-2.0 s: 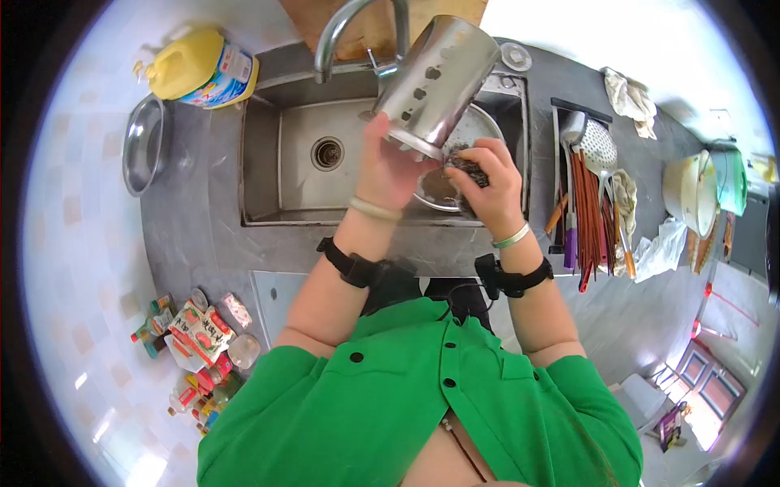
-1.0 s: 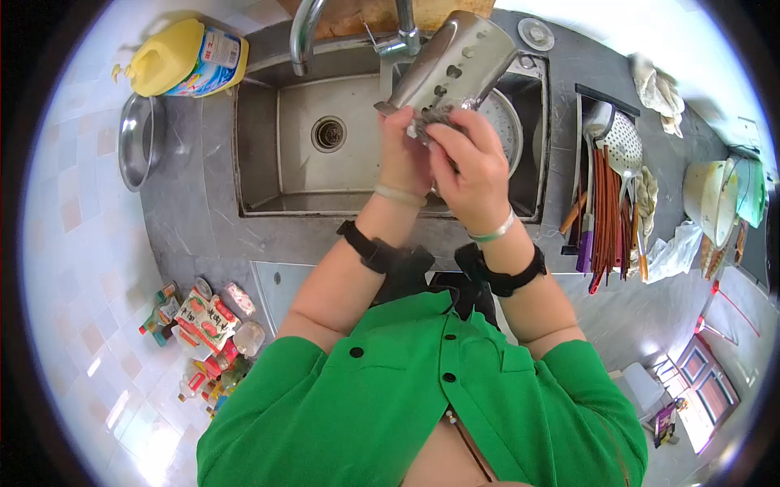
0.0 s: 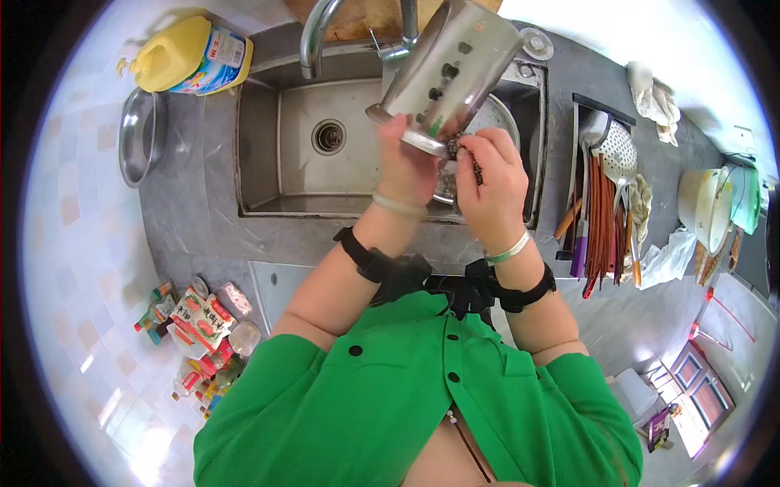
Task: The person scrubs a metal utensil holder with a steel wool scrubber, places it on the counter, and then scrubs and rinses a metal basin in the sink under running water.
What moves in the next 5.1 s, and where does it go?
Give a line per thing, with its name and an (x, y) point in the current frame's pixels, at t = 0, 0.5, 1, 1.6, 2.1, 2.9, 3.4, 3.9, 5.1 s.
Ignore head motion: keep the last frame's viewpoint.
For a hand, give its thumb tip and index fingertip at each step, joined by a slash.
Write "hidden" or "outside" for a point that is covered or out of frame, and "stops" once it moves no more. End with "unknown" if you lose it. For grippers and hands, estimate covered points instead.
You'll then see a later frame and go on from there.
perforated steel utensil holder: (448, 73) (470, 84) (468, 84) (440, 68) (462, 81) (473, 81) (487, 87) (478, 77) (472, 73)
steel wool scrubber: (463, 156) (447, 143) (441, 144) (485, 156) (461, 145) (484, 154) (451, 131) (477, 141) (486, 157)
left hand: (407, 115)/(433, 90) (414, 122)/(452, 106) (412, 125)/(455, 107) (368, 97)/(433, 88) (400, 106)/(440, 90) (409, 99)/(454, 88) (414, 121)/(458, 117) (414, 103)/(456, 93) (426, 106)/(442, 84)
right hand: (461, 154)/(462, 144) (454, 150)/(453, 143) (448, 155)/(449, 148) (474, 156)/(485, 154) (456, 148)/(463, 133) (475, 152)/(479, 139) (455, 146)/(458, 133) (466, 159)/(468, 141) (475, 156)/(483, 141)

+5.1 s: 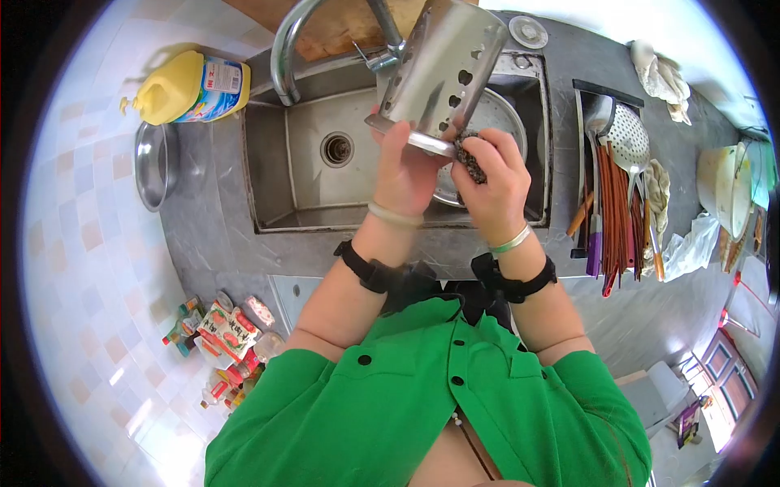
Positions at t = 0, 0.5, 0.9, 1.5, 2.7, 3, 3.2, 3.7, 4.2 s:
perforated steel utensil holder: (441, 75) (417, 86) (430, 92) (436, 94) (453, 92) (440, 92) (439, 84) (457, 84) (422, 89)
steel wool scrubber: (470, 162) (492, 154) (424, 125) (454, 133) (460, 138) (468, 151) (479, 165) (474, 152) (472, 160)
left hand: (395, 120)/(417, 91) (373, 113)/(396, 102) (400, 114)/(408, 113) (404, 113)/(408, 110) (401, 118)/(431, 118) (373, 121)/(434, 103) (366, 119)/(432, 93) (395, 127)/(443, 106) (364, 125)/(403, 102)
right hand: (460, 161)/(465, 146) (470, 165)/(477, 156) (433, 135)/(429, 122) (459, 153)/(448, 139) (460, 168)/(446, 145) (470, 174)/(461, 157) (469, 170)/(471, 156) (462, 163)/(470, 153) (468, 164)/(471, 156)

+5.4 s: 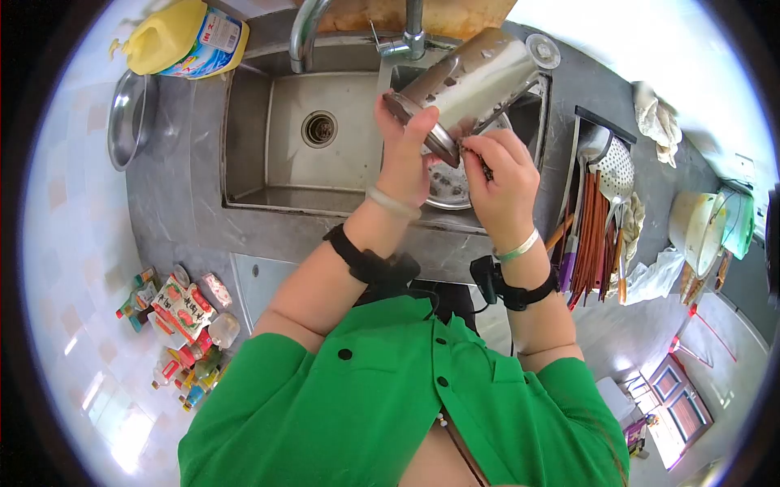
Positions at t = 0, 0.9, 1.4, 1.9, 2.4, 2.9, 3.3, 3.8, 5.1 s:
perforated steel utensil holder: (466, 88) (497, 92) (479, 93) (468, 105) (450, 84) (461, 97) (483, 108) (500, 117) (445, 74)
steel wool scrubber: (478, 161) (456, 144) (469, 153) (469, 171) (478, 160) (483, 152) (490, 166) (478, 125) (456, 158)
left hand: (432, 110)/(402, 93) (424, 110)/(467, 100) (439, 129)/(404, 94) (401, 107)/(442, 108) (362, 95)/(429, 96) (411, 104)/(420, 100) (436, 95)/(446, 100) (448, 113)/(447, 113) (364, 93)/(438, 88)
right hand: (468, 150)/(469, 144) (469, 157)/(469, 144) (471, 169)/(472, 156) (470, 189)/(462, 172) (467, 167)/(471, 158) (482, 167)/(481, 151) (483, 181)/(477, 167) (473, 157)/(467, 133) (456, 167)/(461, 154)

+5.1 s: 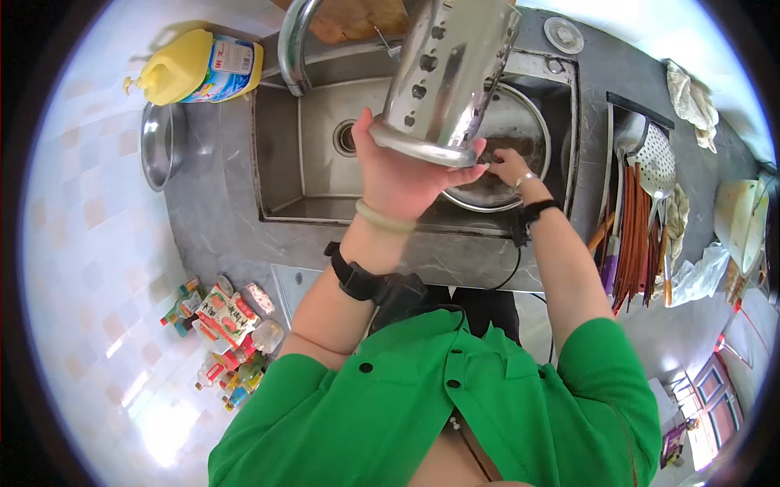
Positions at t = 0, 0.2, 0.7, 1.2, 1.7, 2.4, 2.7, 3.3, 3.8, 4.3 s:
perforated steel utensil holder: (448, 75) (453, 79) (488, 80) (498, 77) (498, 77) (494, 90) (518, 102) (533, 133) (497, 118) (520, 144)
steel wool scrubber: (490, 158) (513, 145) (500, 173) (484, 153) (480, 154) (495, 147) (521, 130) (520, 146) (498, 180) (506, 159)
left hand: (364, 108)/(446, 91) (370, 109)/(444, 92) (410, 112)/(448, 88) (451, 122)/(431, 91) (440, 115)/(419, 90) (453, 124)/(417, 112) (461, 134)/(439, 120) (457, 142)/(450, 121) (418, 128)/(424, 110) (431, 145)/(449, 122)
right hand: (490, 168)/(494, 154) (514, 155)/(520, 136) (490, 180)/(499, 155) (481, 163)/(491, 138) (476, 163)/(485, 140) (508, 164)/(496, 138) (509, 172)/(495, 153) (501, 203)/(484, 176) (491, 228)/(477, 204) (481, 214)/(463, 184)

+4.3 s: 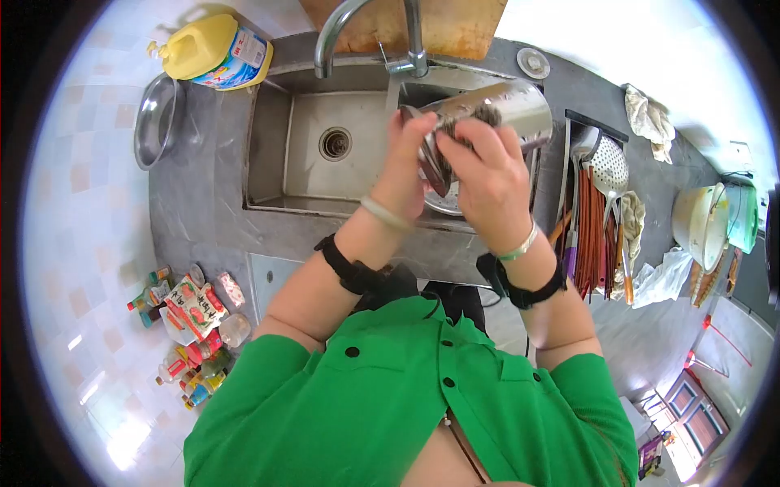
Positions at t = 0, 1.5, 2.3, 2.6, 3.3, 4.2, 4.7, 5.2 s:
perforated steel utensil holder: (487, 122) (475, 158) (513, 166) (491, 193) (478, 185) (444, 232) (432, 220) (408, 219)
steel wool scrubber: (478, 122) (564, 227) (613, 261) (592, 283) hidden hidden hidden hidden
left hand: (426, 113)/(436, 109) (395, 98)/(455, 98) (389, 99)/(468, 109) (370, 111)/(464, 124) (412, 135)/(452, 98) (371, 208)/(422, 134) (368, 190)/(404, 144) (340, 182)/(381, 143)
right hand: (459, 163)/(447, 136) (532, 223)/(548, 199) (561, 253)/(595, 226) (548, 273)/(580, 246) (496, 225)/(497, 177) (464, 222)/(440, 193) (476, 212)/(459, 194) (449, 189)/(426, 166)

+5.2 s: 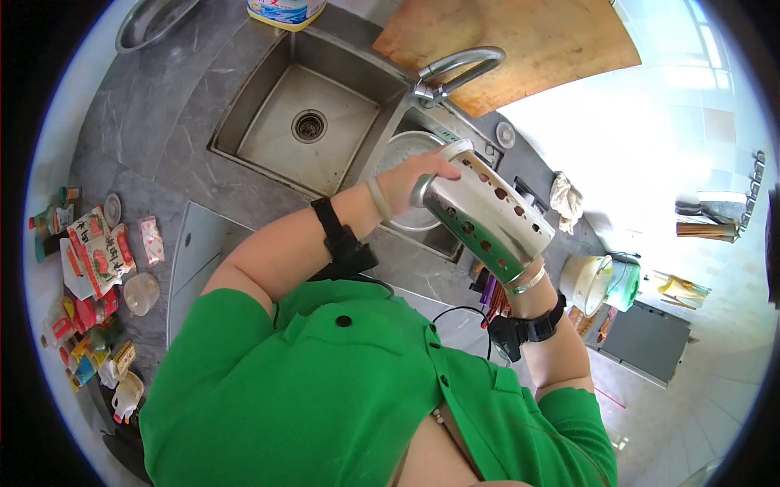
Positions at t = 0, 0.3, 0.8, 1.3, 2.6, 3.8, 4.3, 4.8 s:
perforated steel utensil holder: (487, 214) (488, 201) (491, 199) (486, 210) (475, 222) (496, 196) (527, 214) (451, 173)
steel wool scrubber: hidden hidden hidden hidden hidden (545, 238) (507, 232) (481, 228)
left hand: (455, 171)/(474, 158) (455, 161)/(476, 148) (461, 153)/(484, 137) (456, 163)/(480, 154) (460, 181)/(477, 157) (463, 118)/(495, 131) (526, 134)/(538, 131) (450, 168)/(453, 125)
right hand: (518, 206)/(495, 186) (515, 198)/(495, 177) (529, 196)/(506, 174) (521, 208)/(498, 186) (502, 206)/(468, 187) (562, 235)/(553, 210) (536, 228)/(528, 212) (493, 229)/(489, 224)

